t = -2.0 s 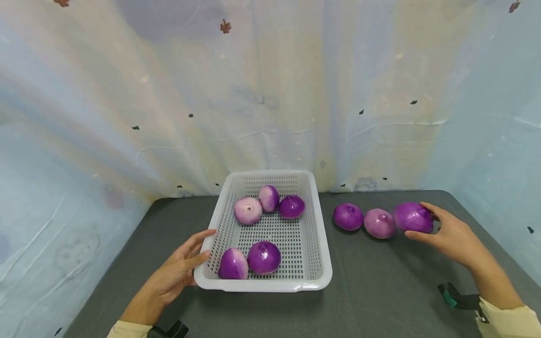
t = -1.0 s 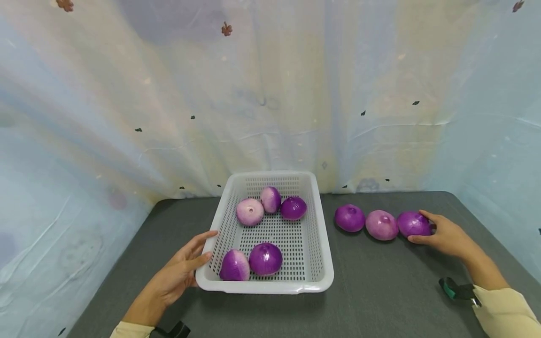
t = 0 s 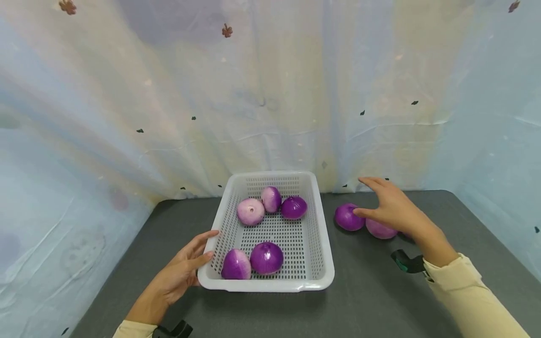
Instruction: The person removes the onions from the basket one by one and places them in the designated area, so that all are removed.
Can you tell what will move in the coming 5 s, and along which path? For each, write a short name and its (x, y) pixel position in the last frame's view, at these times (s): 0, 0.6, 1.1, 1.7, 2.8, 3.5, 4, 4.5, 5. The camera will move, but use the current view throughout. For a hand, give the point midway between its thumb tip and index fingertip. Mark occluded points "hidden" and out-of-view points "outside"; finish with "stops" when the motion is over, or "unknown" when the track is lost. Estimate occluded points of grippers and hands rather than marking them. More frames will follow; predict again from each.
right hand: (353, 197) (278, 193) (248, 198) (245, 212) (244, 224) (245, 223) (239, 207) stops

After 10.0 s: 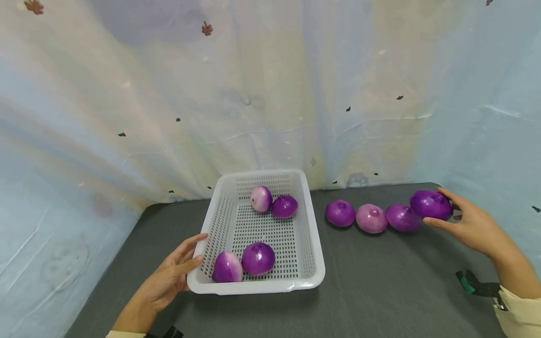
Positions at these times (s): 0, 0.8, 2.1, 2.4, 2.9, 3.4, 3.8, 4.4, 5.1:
right hand: (429, 203) (433, 211) (431, 206) (424, 204) (405, 204) (367, 228) (335, 243) (296, 247) (262, 251)

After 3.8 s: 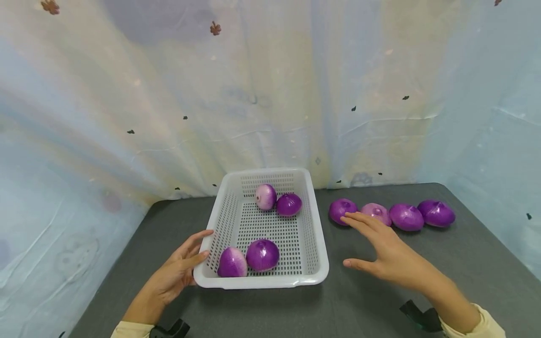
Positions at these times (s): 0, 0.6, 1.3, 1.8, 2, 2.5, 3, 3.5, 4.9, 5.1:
round purple onion: (263, 255) (263, 255) (263, 255) (263, 255) (263, 255) (263, 256) (264, 261) (264, 262) (266, 233) (276, 229)
right hand: (338, 241) (299, 244) (266, 248) (258, 247) (258, 251) (261, 256) (265, 260) (262, 262) (263, 233) (273, 230)

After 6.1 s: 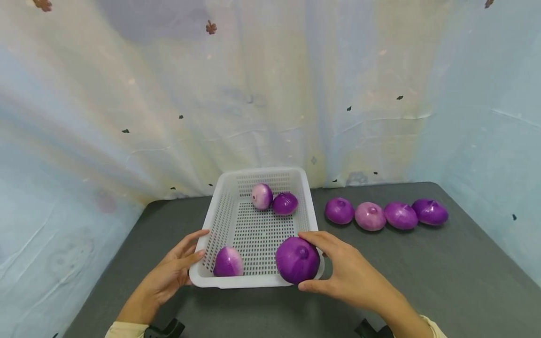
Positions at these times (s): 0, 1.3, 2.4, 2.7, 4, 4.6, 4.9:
round purple onion: (298, 260) (338, 231) (346, 235) (345, 236) (350, 231) stops
right hand: (294, 259) (335, 231) (344, 236) (343, 236) (311, 208) (253, 192) (252, 194)

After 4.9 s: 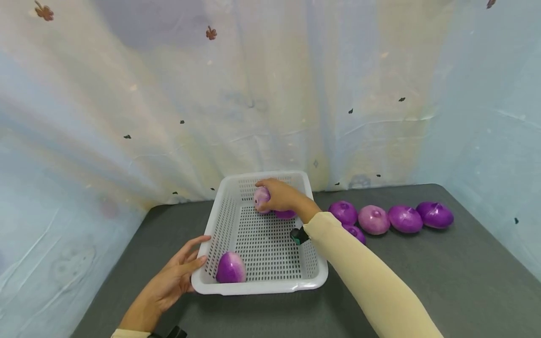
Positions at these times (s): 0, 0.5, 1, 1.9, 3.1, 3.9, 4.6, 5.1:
purple and white onion: (264, 199) (262, 202) (258, 223) (247, 223) (244, 217) stops
small dark purple onion: (286, 213) (286, 213) (287, 227) (283, 230) stops
right hand: (254, 198) (257, 205) (255, 221) (240, 225) (237, 218) stops

